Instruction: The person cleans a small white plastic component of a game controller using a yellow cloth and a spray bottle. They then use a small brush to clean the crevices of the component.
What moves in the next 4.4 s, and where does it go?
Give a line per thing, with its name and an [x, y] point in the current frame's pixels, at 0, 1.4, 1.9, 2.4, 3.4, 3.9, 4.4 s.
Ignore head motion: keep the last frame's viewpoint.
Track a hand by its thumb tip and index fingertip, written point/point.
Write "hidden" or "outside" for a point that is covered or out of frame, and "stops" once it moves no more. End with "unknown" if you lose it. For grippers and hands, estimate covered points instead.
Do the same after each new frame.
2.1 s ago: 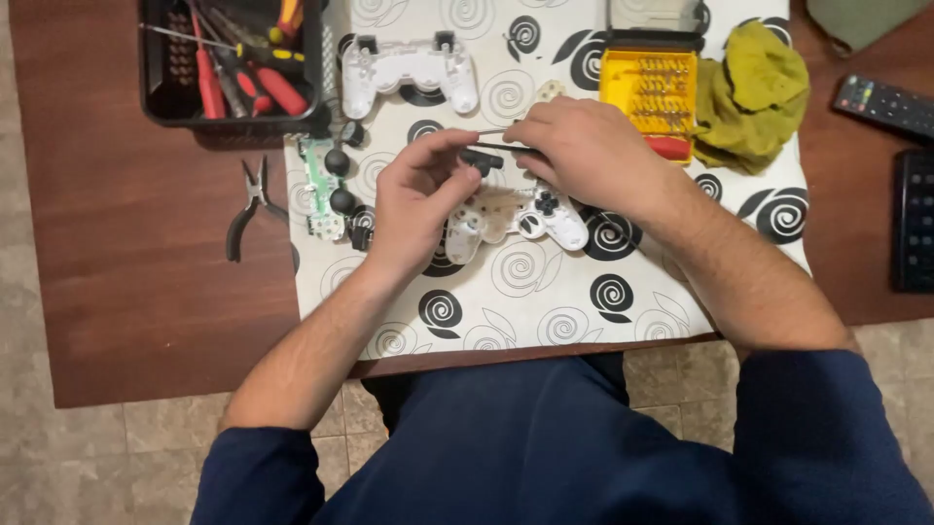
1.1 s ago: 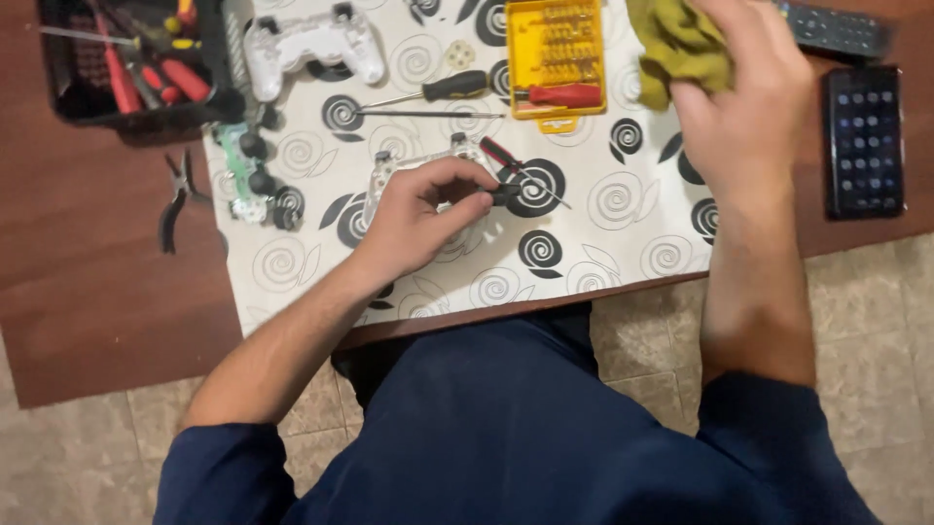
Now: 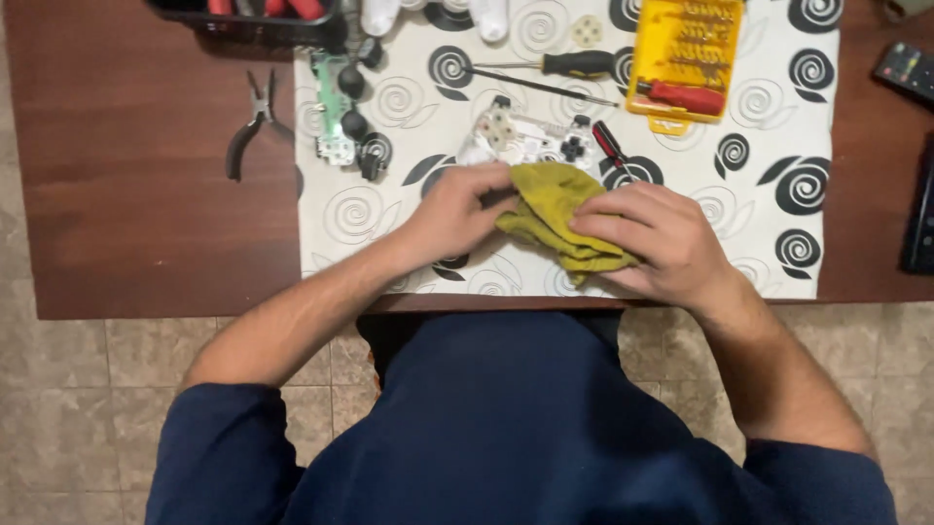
yellow cloth: [562, 219] [555, 224] [601, 122] [611, 77] [529, 144] [535, 147] [525, 140]
green spray bottle: hidden hidden outside outside [774, 175] [682, 223] [667, 206]
left hand: [530, 208]/[534, 198] [515, 269]/[547, 212] [511, 116]/[568, 89] [515, 92]/[580, 40] [441, 183]/[507, 146] [480, 169]/[510, 143] [467, 157]/[493, 124]
right hand: [574, 257]/[571, 225] [541, 192]/[525, 172] outside outside [746, 136]/outside [609, 212]/[576, 175] [599, 184]/[600, 179]

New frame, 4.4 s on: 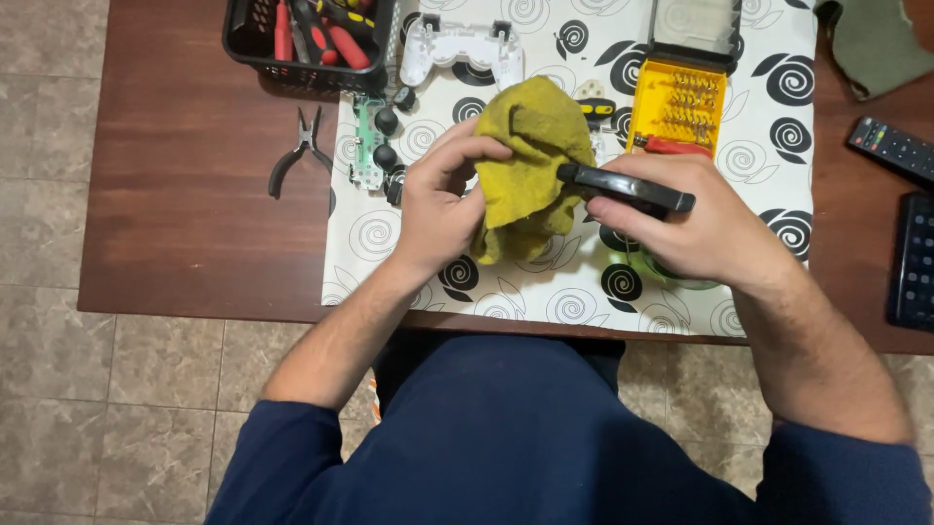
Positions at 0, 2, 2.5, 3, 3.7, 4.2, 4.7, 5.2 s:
yellow cloth: [531, 168] [591, 178] [582, 168] [589, 179] [563, 192] [574, 186] [579, 170] [576, 167]
green spray bottle: [649, 226] [683, 46] outside outside hidden hidden hidden hidden
left hand: [481, 182]/[505, 154] [563, 174]/[569, 154] [560, 164]/[559, 145] [568, 175]/[568, 158] [535, 198]/[537, 184] [478, 220]/[474, 200] [513, 188]/[504, 169] [528, 182]/[520, 161]
right hand: [593, 209]/[594, 206] outside outside outside [584, 208]/[563, 140] [579, 205]/[580, 155] [579, 174]/[602, 116] [560, 185]/[593, 163]

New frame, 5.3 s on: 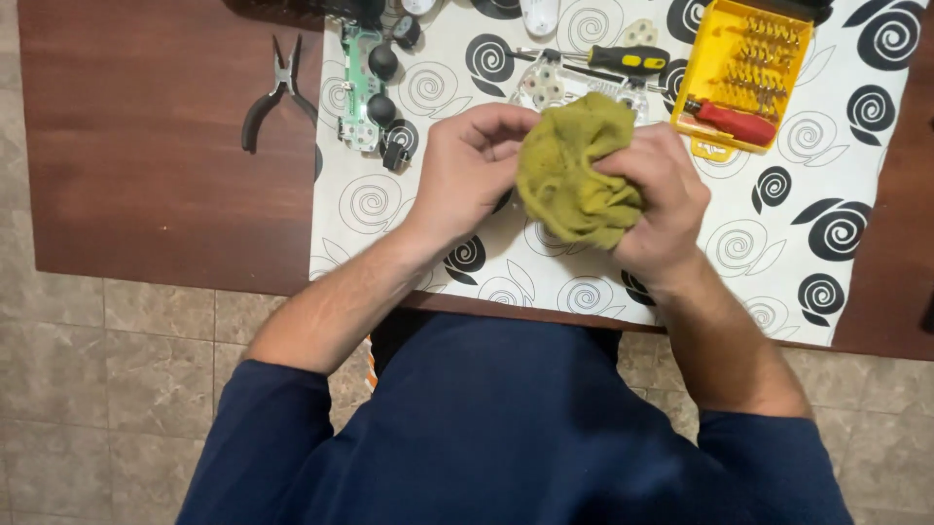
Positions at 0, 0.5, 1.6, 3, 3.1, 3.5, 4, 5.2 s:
yellow cloth: [579, 172] [583, 156] [610, 150] [590, 156] [613, 154] [600, 156] [605, 140] [612, 123]
small black plastic controller button piece: hidden hidden [551, 115] [563, 132] [562, 137] [555, 131] [555, 126] [565, 121]
left hand: [555, 152]/[547, 123] [559, 151]/[556, 120] [540, 124]/[535, 88] [545, 137]/[525, 121] [545, 136]/[527, 121] [539, 130]/[522, 117] [536, 121]/[513, 110] [559, 137]/[552, 113]
right hand: [566, 188]/[606, 159] [589, 176]/[620, 153] [606, 155]/[627, 115] [550, 208]/[569, 165] [574, 179]/[595, 149] [568, 185]/[587, 152] [571, 177]/[584, 149] [570, 170]/[575, 135]

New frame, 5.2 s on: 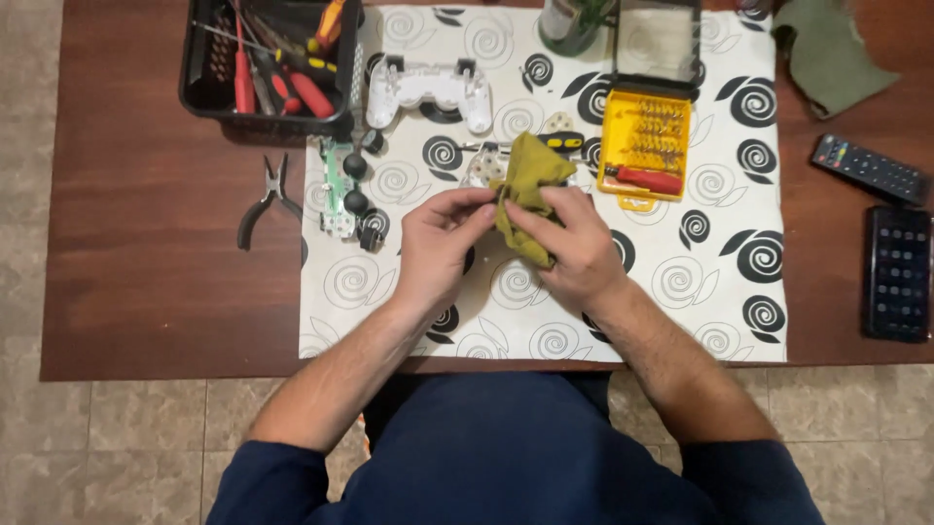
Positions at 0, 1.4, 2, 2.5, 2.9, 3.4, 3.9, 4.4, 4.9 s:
left hand: [498, 208]/[490, 191] [480, 195]/[461, 190] [483, 195]/[457, 195] [487, 200]/[459, 200] [496, 204]/[467, 208] [492, 204]/[462, 211] [502, 208]/[471, 213] [487, 202]/[455, 205] [489, 204]/[457, 206]
right hand: [506, 232]/[505, 205] [494, 261]/[486, 215] [507, 244]/[503, 209] [504, 237]/[498, 204] [501, 233]/[492, 199] [506, 229]/[499, 196] [508, 230]/[500, 197] [504, 239]/[496, 208] [502, 246]/[495, 210]

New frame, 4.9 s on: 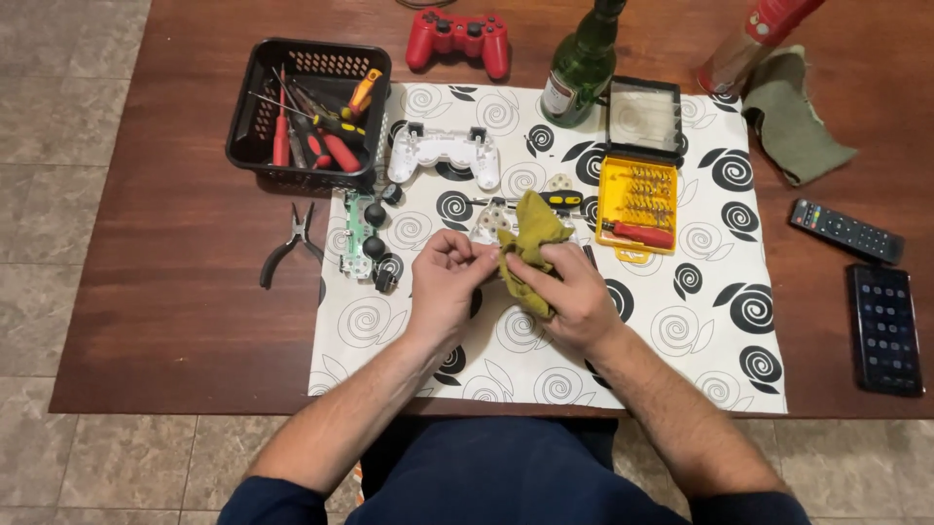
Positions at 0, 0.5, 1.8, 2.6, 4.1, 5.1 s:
yellow cloth: [533, 248] [530, 244] [534, 264] [494, 314] [504, 340] [504, 340]
small black plastic controller button piece: hidden hidden hidden [489, 231] [443, 249] [529, 186]
black and yellow screwdriver: [555, 200] [555, 200] [555, 200] [555, 200] [555, 200] [599, 169]
left hand: [496, 252]/[467, 253] [500, 253]/[469, 254] [507, 251]/[480, 249] [475, 246]/[471, 268] [438, 260]/[448, 220] [528, 196]/[539, 190]
right hand: [510, 289]/[503, 256] [510, 282]/[506, 251] [522, 272]/[516, 250] [489, 410]/[454, 361] [575, 225]/[570, 206] [617, 186]/[616, 167]

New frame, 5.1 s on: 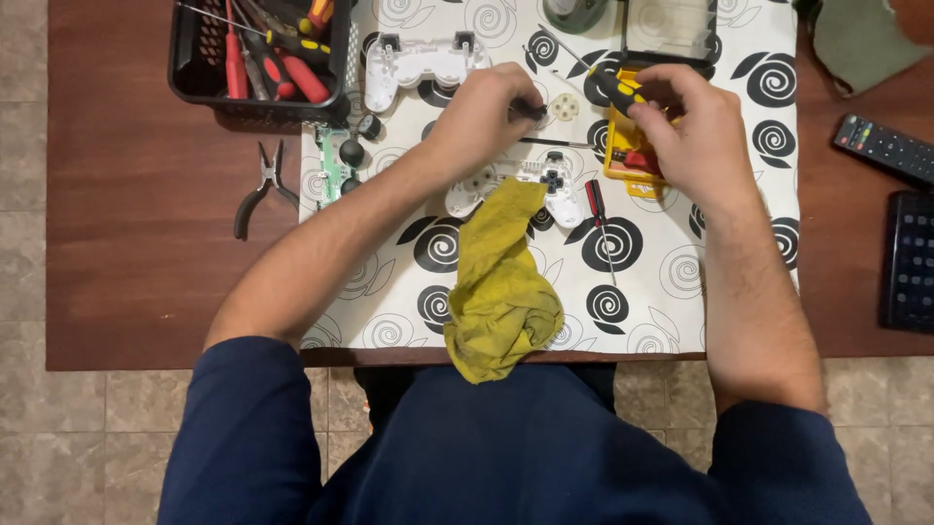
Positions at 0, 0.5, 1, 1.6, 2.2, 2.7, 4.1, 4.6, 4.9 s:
thin black brush: [546, 141] [546, 141] [546, 141] [570, 150] [605, 141] [685, 164] [825, 262] hidden hidden
black and yellow screwdriver: [616, 88] [634, 93] [695, 150] [717, 169] hidden hidden [710, 173] stops
small red and black screwdriver: [597, 206] [597, 206] [597, 206] [597, 206] [597, 206] [597, 206] [753, 175] [731, 182] [731, 182]
left hand: [531, 122]/[543, 114] [536, 128]/[538, 128] [530, 140]/[540, 138] [542, 136]/[547, 147] [575, 130]/[583, 133] [634, 140]/[636, 129] [579, 213]/[578, 203] [488, 174]/[489, 171] [490, 222]/[481, 201]
right hand: [637, 107]/[636, 82] [660, 115]/[655, 88] [717, 168]/[715, 146] [716, 188]/[727, 175] [626, 146]/[625, 126] [691, 122]/[686, 115] [751, 167]/[755, 178] [653, 199]/[642, 179] [604, 205]/[603, 173]

